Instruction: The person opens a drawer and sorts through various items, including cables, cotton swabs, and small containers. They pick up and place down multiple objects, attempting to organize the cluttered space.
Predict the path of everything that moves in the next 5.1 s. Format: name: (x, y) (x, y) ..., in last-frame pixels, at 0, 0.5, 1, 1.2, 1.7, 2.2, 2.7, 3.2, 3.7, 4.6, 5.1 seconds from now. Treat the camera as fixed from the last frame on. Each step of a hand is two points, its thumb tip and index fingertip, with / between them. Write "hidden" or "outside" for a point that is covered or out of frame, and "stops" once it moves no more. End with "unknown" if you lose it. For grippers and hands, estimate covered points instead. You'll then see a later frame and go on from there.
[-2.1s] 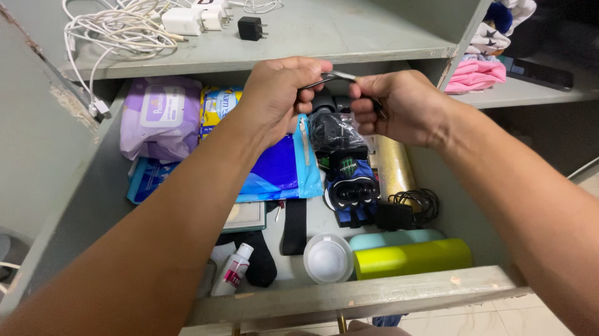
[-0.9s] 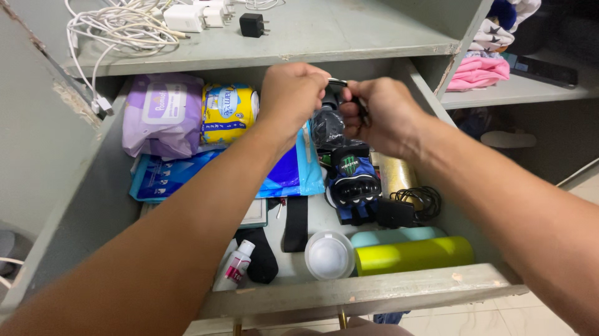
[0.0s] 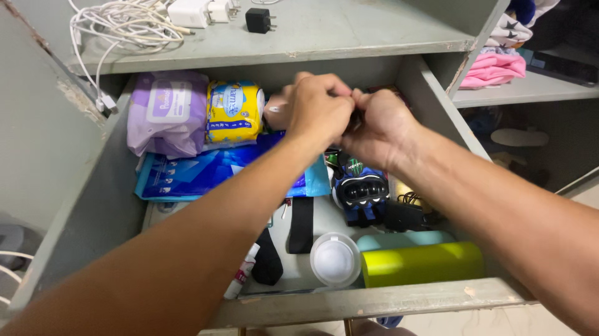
coiled black and white cable bundle: (355, 119) (363, 153) (370, 181) (367, 180) (359, 182) (359, 183) (360, 183) (360, 182) (360, 182) (360, 100) (356, 111)
pink rubber band: hidden hidden hidden hidden hidden hidden hidden hidden hidden (341, 87) (336, 100)
left hand: (345, 100)/(347, 96) (320, 172)/(320, 176) (315, 158)/(318, 159) (323, 164)/(329, 161) (328, 165)/(335, 162) (336, 158)/(336, 161) (333, 155)/(336, 154) (328, 157)/(330, 154) (334, 161)/(337, 159) (341, 95)/(338, 100) (335, 107)/(326, 114)
right hand: (360, 95)/(338, 100) (352, 142)/(345, 152) (368, 187)/(380, 195) (365, 186)/(375, 193) (356, 188)/(370, 194) (358, 191)/(370, 197) (358, 190)/(366, 195) (358, 188)/(366, 194) (360, 189)/(366, 193) (355, 76)/(346, 95) (347, 89)/(339, 106)

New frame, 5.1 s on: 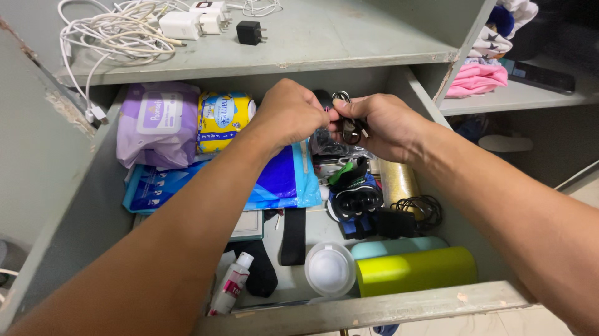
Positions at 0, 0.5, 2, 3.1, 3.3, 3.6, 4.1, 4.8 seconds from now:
coiled black and white cable bundle: (348, 119) (347, 118) (341, 120) (345, 118) (350, 106) (355, 105) (362, 97) (340, 107)
pink rubber band: (328, 109) (323, 107) (322, 109) (328, 115) (324, 98) (327, 96) (332, 84) (319, 94)
left hand: (328, 117)/(319, 123) (320, 115)/(313, 118) (325, 118)/(303, 121) (326, 115)/(306, 121) (311, 101)/(305, 104) (302, 98)/(293, 94) (316, 90)/(327, 84) (320, 87)/(321, 88)
right hand: (340, 99)/(331, 115) (339, 97)/(330, 112) (333, 102)/(324, 110) (333, 101)/(327, 109) (343, 81)/(336, 92) (349, 75)/(341, 89) (358, 69)/(349, 77) (330, 95)/(320, 104)

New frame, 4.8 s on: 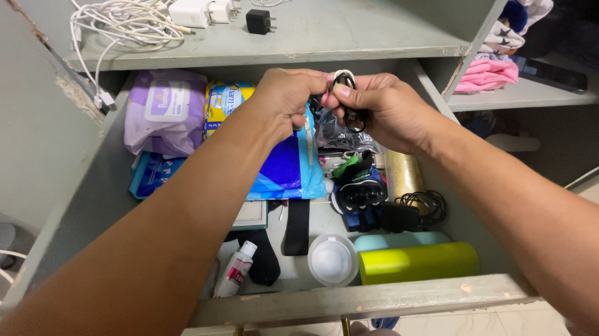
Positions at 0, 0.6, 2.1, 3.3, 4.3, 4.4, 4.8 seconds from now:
coiled black and white cable bundle: (349, 100) (357, 99) (354, 73) (379, 84) (406, 54) (400, 50) (417, 24)
pink rubber band: (328, 86) (330, 74) (348, 81) hidden hidden (392, 61) (401, 20)
left hand: (329, 79)/(330, 80) (337, 88)/(339, 56) (340, 107)/(344, 98) (362, 69)/(368, 78) (395, 69)/(398, 78) (390, 98)/(388, 90) (305, 15)/(360, 12)
right hand: (339, 88)/(329, 96) (344, 92)/(346, 112) (369, 68)/(363, 75) (375, 85)/(377, 80) (397, 61)/(398, 51) (409, 42)/(411, 39) (435, 5)/(425, 2)

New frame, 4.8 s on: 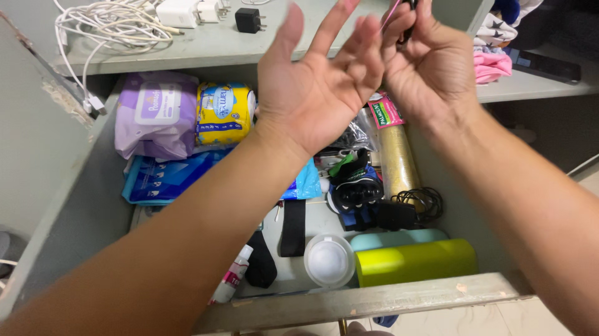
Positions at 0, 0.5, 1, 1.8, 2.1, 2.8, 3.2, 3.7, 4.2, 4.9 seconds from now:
coiled black and white cable bundle: (406, 19) (380, 40) (403, 29) (393, 46) (378, 51) (350, 69) (343, 187) (416, 212) (418, 214) (418, 227)
pink rubber band: (390, 14) (375, 46) (398, 23) hidden hidden (349, 66) (338, 183) hidden hidden (415, 228)
left hand: (291, 11)/(348, 7) (374, 75)/(371, 70) (371, 83)/(373, 72) (379, 62)/(384, 55) (356, 41)/(361, 49) (343, 70)/(340, 59) (338, 179)/(341, 177) (375, 219)/(384, 203) (417, 203)/(408, 189) (391, 205)/(403, 200)
right hand: outside (391, 36)/(396, 31) (416, 13)/(405, 17) (385, 50)/(390, 42) (376, 51)/(381, 44) (365, 63)/(368, 62) (419, 51)/(425, 65) (422, 51)/(426, 64) (408, 62)/(409, 56) (416, 65)/(411, 63)

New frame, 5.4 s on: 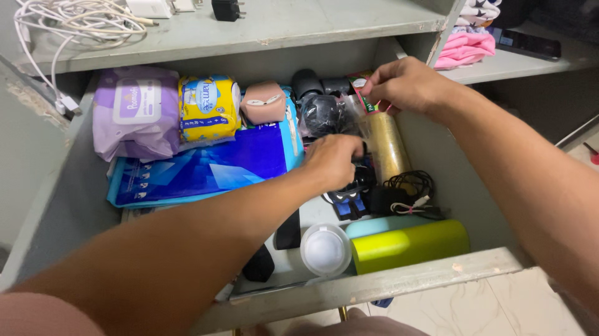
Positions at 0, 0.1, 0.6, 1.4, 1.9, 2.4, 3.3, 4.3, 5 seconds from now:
black and blue motorcycle glove: (349, 185) (354, 188) (348, 198) (367, 202) (366, 202) (360, 204) hidden (380, 192) (365, 185)
green plastic clip: (338, 153) (338, 153) (338, 153) (338, 153) (338, 153) (338, 153) (380, 223) stops
short black USB cable: hidden hidden hidden hidden hidden (386, 190) (418, 203) (373, 228) (412, 220)
left hand: (347, 168)/(358, 153) (353, 178)/(364, 167) (309, 135)/(319, 134) (329, 162)/(334, 148) (324, 108)/(329, 107) (370, 172)/(376, 170) (415, 225)/(424, 201) (350, 230)/(341, 219) (413, 218)/(414, 211)
right hand: (370, 95)/(366, 96) (364, 108)/(356, 105) (399, 184)/(343, 180) (408, 189)/(359, 188) (392, 177)/(361, 185) (384, 170)/(383, 173) (375, 147)/(370, 168) (381, 180)/(366, 173) (362, 146)/(366, 170)

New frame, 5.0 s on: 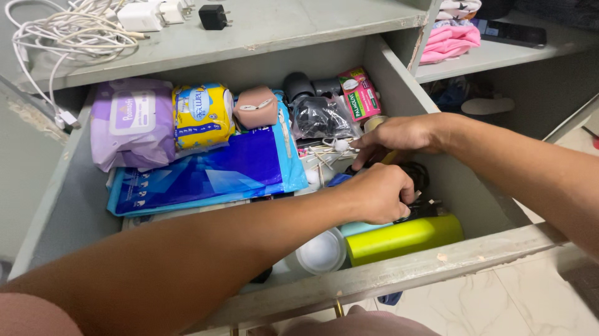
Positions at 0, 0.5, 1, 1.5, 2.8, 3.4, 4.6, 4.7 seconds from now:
black and blue motorcycle glove: (346, 179) (345, 180) (344, 181) (353, 188) (366, 198) stops
short black USB cable: (404, 215) (424, 198) (426, 202) (419, 207) stops
bunch of cotton swabs: (320, 152) (320, 152) (320, 152) (320, 152) (343, 152) (343, 155) (242, 189) (275, 206)
left hand: (404, 212)/(405, 205) (414, 202)/(415, 196) (401, 211)/(416, 210) (348, 135)/(352, 134) (335, 165)/(331, 157) (331, 170)/(327, 161) (304, 168)/(312, 171) (309, 201)/(308, 206)
right hand: (350, 144)/(356, 167) (353, 150)/(355, 169) (353, 152)/(354, 170) (364, 160)/(357, 164) (379, 194)/(363, 184) (378, 194)/(362, 184) (382, 188)/(364, 185) (382, 189)/(366, 186)

